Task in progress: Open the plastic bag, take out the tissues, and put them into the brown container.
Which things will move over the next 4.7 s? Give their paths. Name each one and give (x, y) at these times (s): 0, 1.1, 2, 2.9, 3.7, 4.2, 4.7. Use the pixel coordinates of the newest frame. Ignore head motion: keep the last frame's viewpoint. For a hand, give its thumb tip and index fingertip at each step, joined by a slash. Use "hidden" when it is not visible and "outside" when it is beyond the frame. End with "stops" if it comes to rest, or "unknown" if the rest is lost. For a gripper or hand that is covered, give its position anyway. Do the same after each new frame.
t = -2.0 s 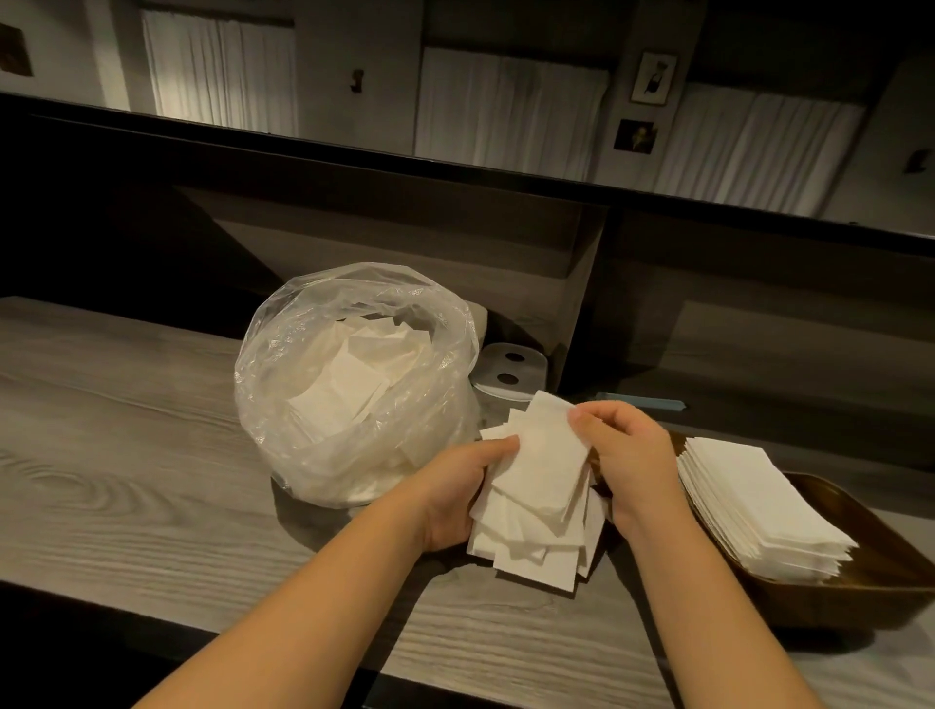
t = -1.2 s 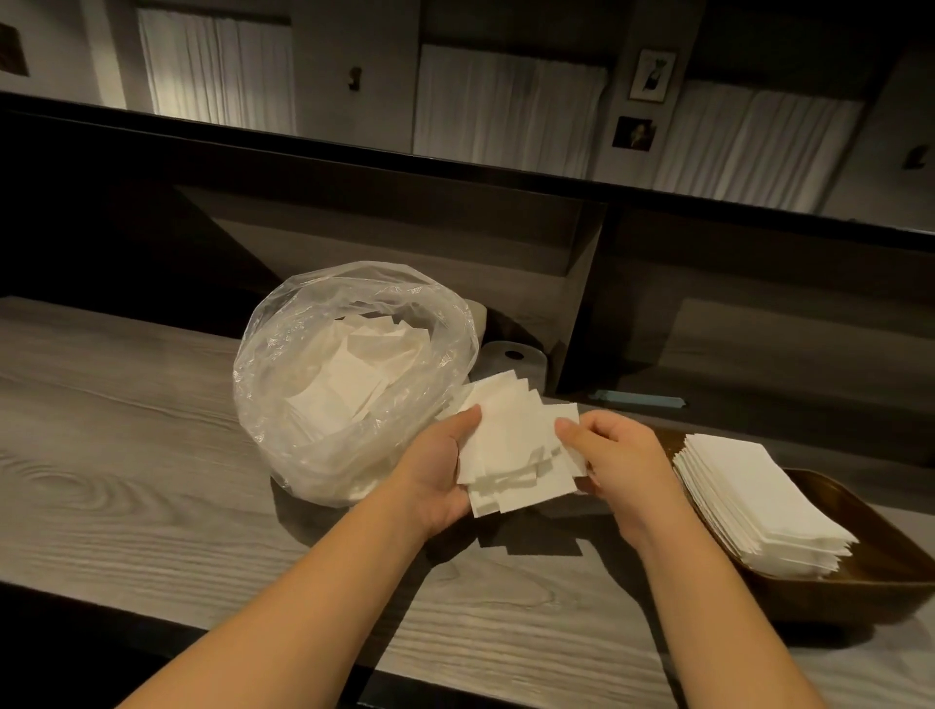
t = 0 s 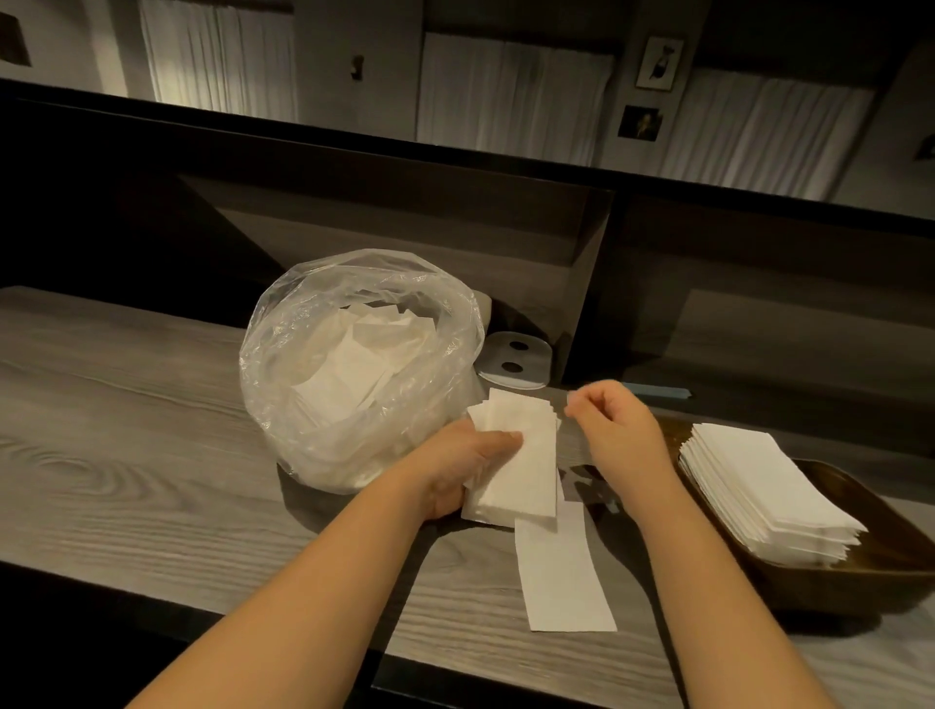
stack of white folded tissues: (516, 458) (521, 462) (540, 444) (544, 441) (544, 435) (535, 443) (538, 447)
left hand: (521, 442)/(527, 436) (525, 417)/(529, 411) (532, 453)/(516, 377) (535, 446)/(526, 371) (522, 442)/(512, 365) (510, 443)/(525, 412) (541, 472)/(527, 370)
right hand: (563, 391)/(563, 397) (530, 456)/(535, 426) (547, 444)/(572, 406) (543, 445)/(563, 408) (551, 448)/(568, 417) (536, 461)/(567, 401) (525, 459)/(557, 396)

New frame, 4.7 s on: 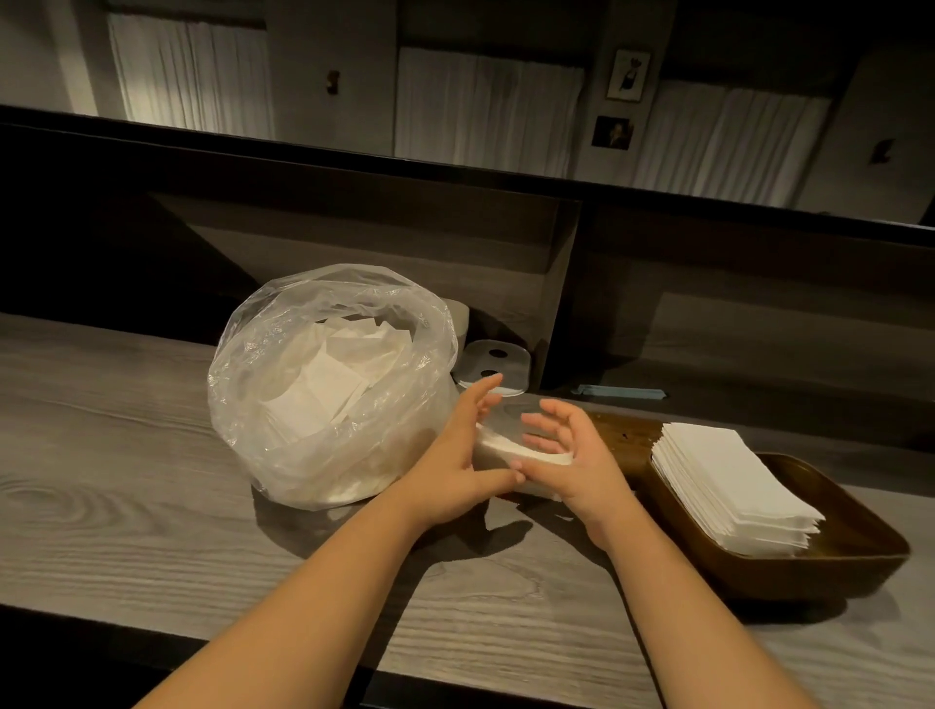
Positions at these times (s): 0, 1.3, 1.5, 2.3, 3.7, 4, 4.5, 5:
stack of white folded tissues: (517, 453) (481, 442) (497, 457) (501, 482) (521, 447) (520, 442) (521, 451) (514, 408)
left hand: (520, 477)/(503, 377) (472, 398)/(505, 412) (484, 401)/(523, 422) (520, 476)/(530, 456) (488, 444)/(480, 369) (507, 467)/(501, 373) (511, 465)/(496, 384) (489, 394)/(494, 390)
right hand: (505, 466)/(535, 402) (502, 434)/(507, 410) (534, 411)/(533, 396) (516, 421)/(515, 416) (539, 445)/(560, 401) (508, 461)/(536, 397) (516, 456)/(540, 400) (499, 440)/(509, 401)

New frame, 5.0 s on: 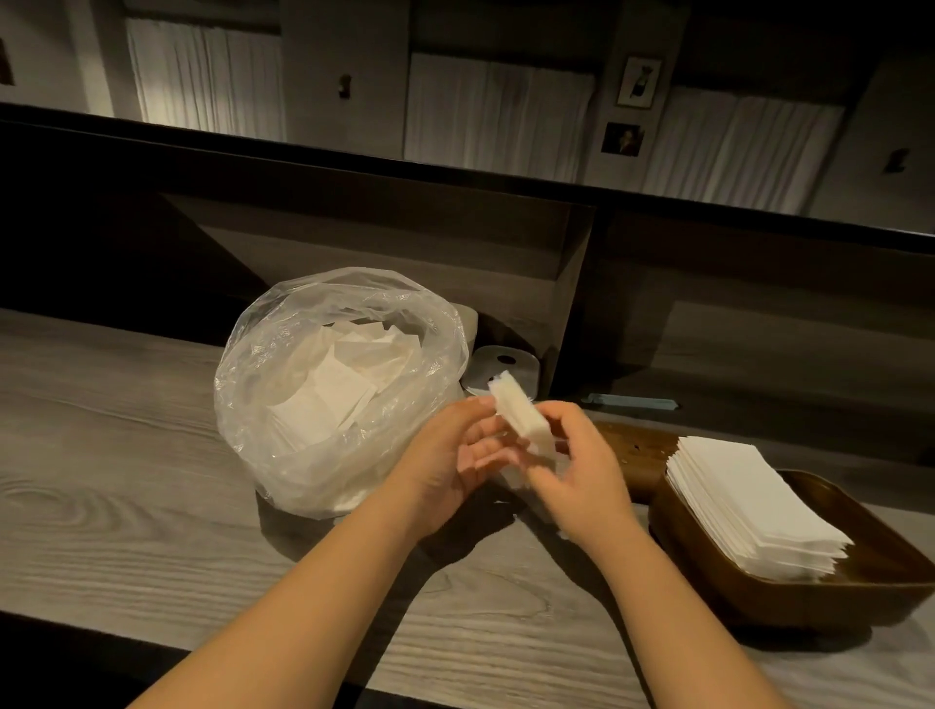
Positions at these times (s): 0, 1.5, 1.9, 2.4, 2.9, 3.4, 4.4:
stack of white folded tissues: (523, 418) (500, 517) (506, 491) (527, 440) (516, 478) (507, 499) (531, 463)
left hand: (499, 404)/(503, 399) (529, 489)/(544, 468) (524, 457)/(529, 436) (536, 441)/(494, 348) (534, 485)/(545, 462) (528, 479)/(542, 457) (515, 477)/(512, 384)
right hand: (507, 451)/(519, 411) (510, 456)/(506, 433) (509, 444)/(507, 442) (542, 409)/(529, 408) (538, 428)/(539, 393) (522, 443)/(511, 404) (527, 473)/(549, 418)

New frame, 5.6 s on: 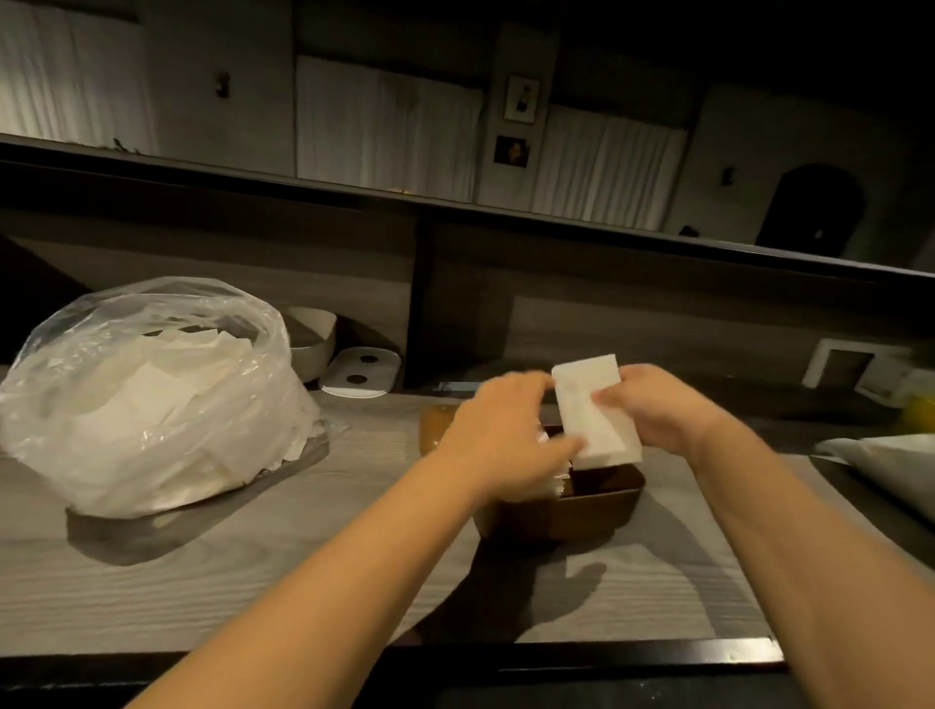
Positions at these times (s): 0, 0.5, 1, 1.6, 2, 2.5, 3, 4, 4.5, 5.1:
stack of white folded tissues: (595, 412) (573, 473) (569, 481) hidden hidden hidden hidden hidden hidden hidden
loose bunch of white tissues: hidden hidden hidden (138, 389) (138, 389) (124, 399) (134, 339) (203, 318) (181, 320) (162, 354)
left hand: (585, 434)/(561, 374) (540, 521)/(543, 423) (488, 426)/(455, 322) (84, 416)/(87, 394) (102, 402)/(118, 369) (96, 408)/(109, 416) (90, 317)/(116, 323) (175, 345)/(200, 336) (173, 332)/(186, 305) (133, 288)/(153, 317)
right hand: (586, 398)/(588, 386) (569, 464)/(571, 449) (456, 352)/(458, 370) (250, 396)/(255, 411) (194, 374)/(152, 357) (166, 430)/(148, 448) (144, 333)/(127, 329) (210, 290)/(205, 295) (200, 300)/(205, 291) (186, 325)/(183, 343)

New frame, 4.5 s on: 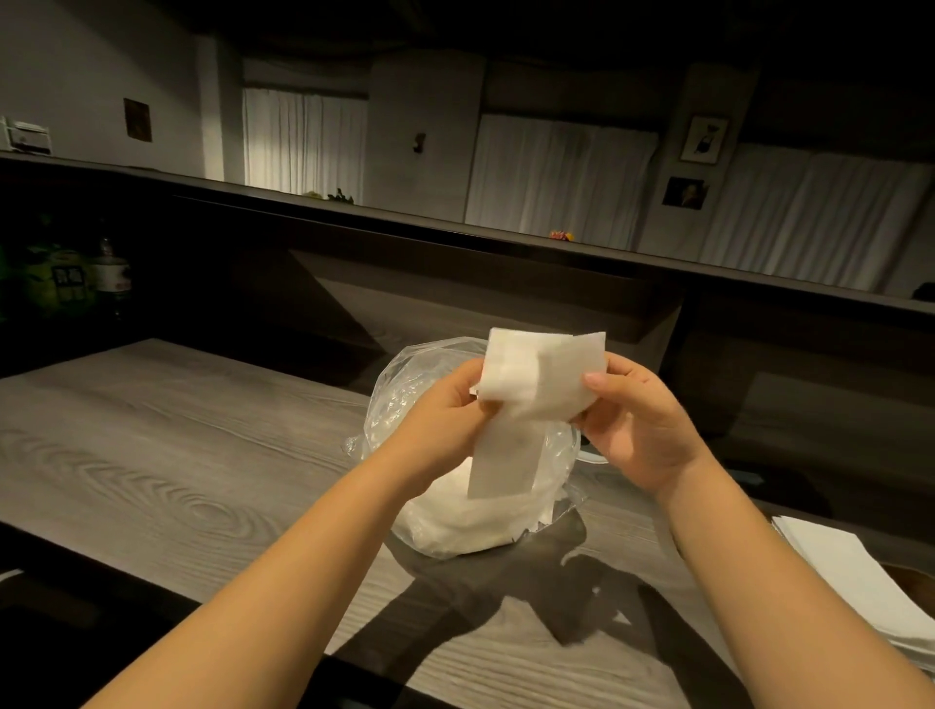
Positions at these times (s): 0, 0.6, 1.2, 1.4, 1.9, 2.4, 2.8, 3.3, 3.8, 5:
loose bunch of white tissues: (532, 389) (503, 415) (399, 377) (411, 393) (387, 391) (347, 357) (542, 387) (632, 509) (631, 534) (629, 529)
left hand: (507, 394)/(528, 373) (494, 354)/(503, 381) (395, 360)/(395, 348) (408, 378)/(414, 363) (380, 371)/(381, 360) (337, 351)/(337, 334) (463, 360)/(482, 355) (620, 485)/(633, 504) (592, 544)/(603, 541) (602, 513)/(618, 480)
right hand: (568, 378)/(554, 364) (516, 388)/(509, 404) (504, 399)/(486, 375) (490, 454)/(457, 387) (442, 472)/(441, 449) (481, 362)/(486, 350) (593, 326)/(593, 299) (651, 440)/(672, 422) (702, 443)/(721, 422) (664, 466)/(640, 465)

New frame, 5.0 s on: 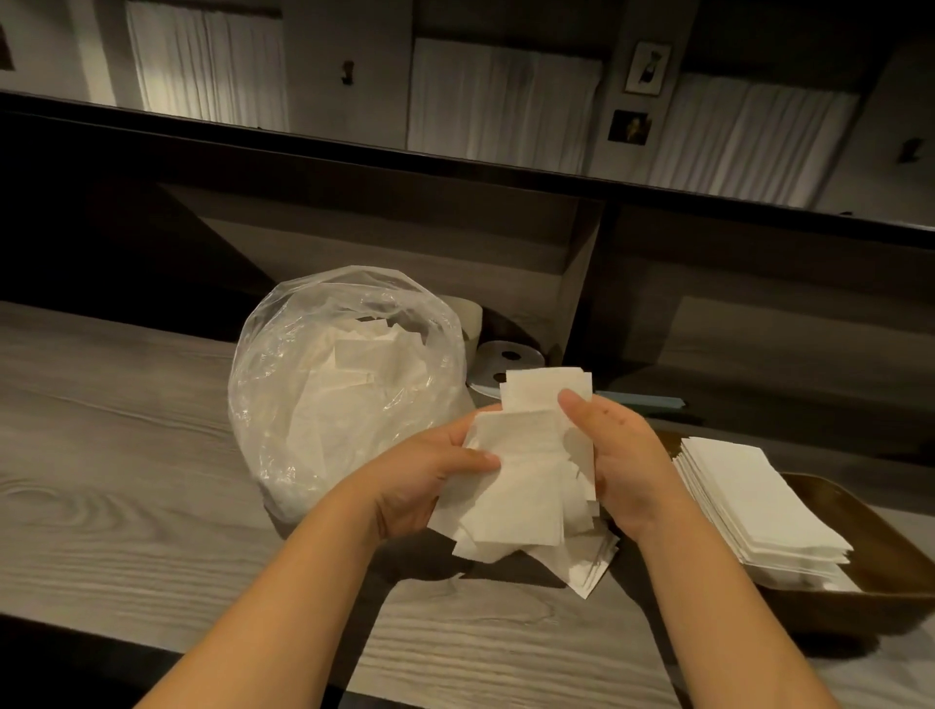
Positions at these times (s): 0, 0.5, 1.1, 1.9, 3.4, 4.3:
loose bunch of white tissues: (526, 468) (521, 459) (509, 465) (513, 471) (536, 436) (540, 426)
left hand: (501, 453)/(518, 416) (491, 438)/(506, 415) (475, 407)/(493, 409) (483, 436)/(483, 431) (498, 441)/(507, 426) (479, 448)/(487, 423)
right hand: (560, 396)/(540, 397) (529, 410)/(532, 400) (535, 434)/(541, 437) (541, 444)/(539, 418) (582, 401)/(565, 386) (613, 397)/(597, 374)

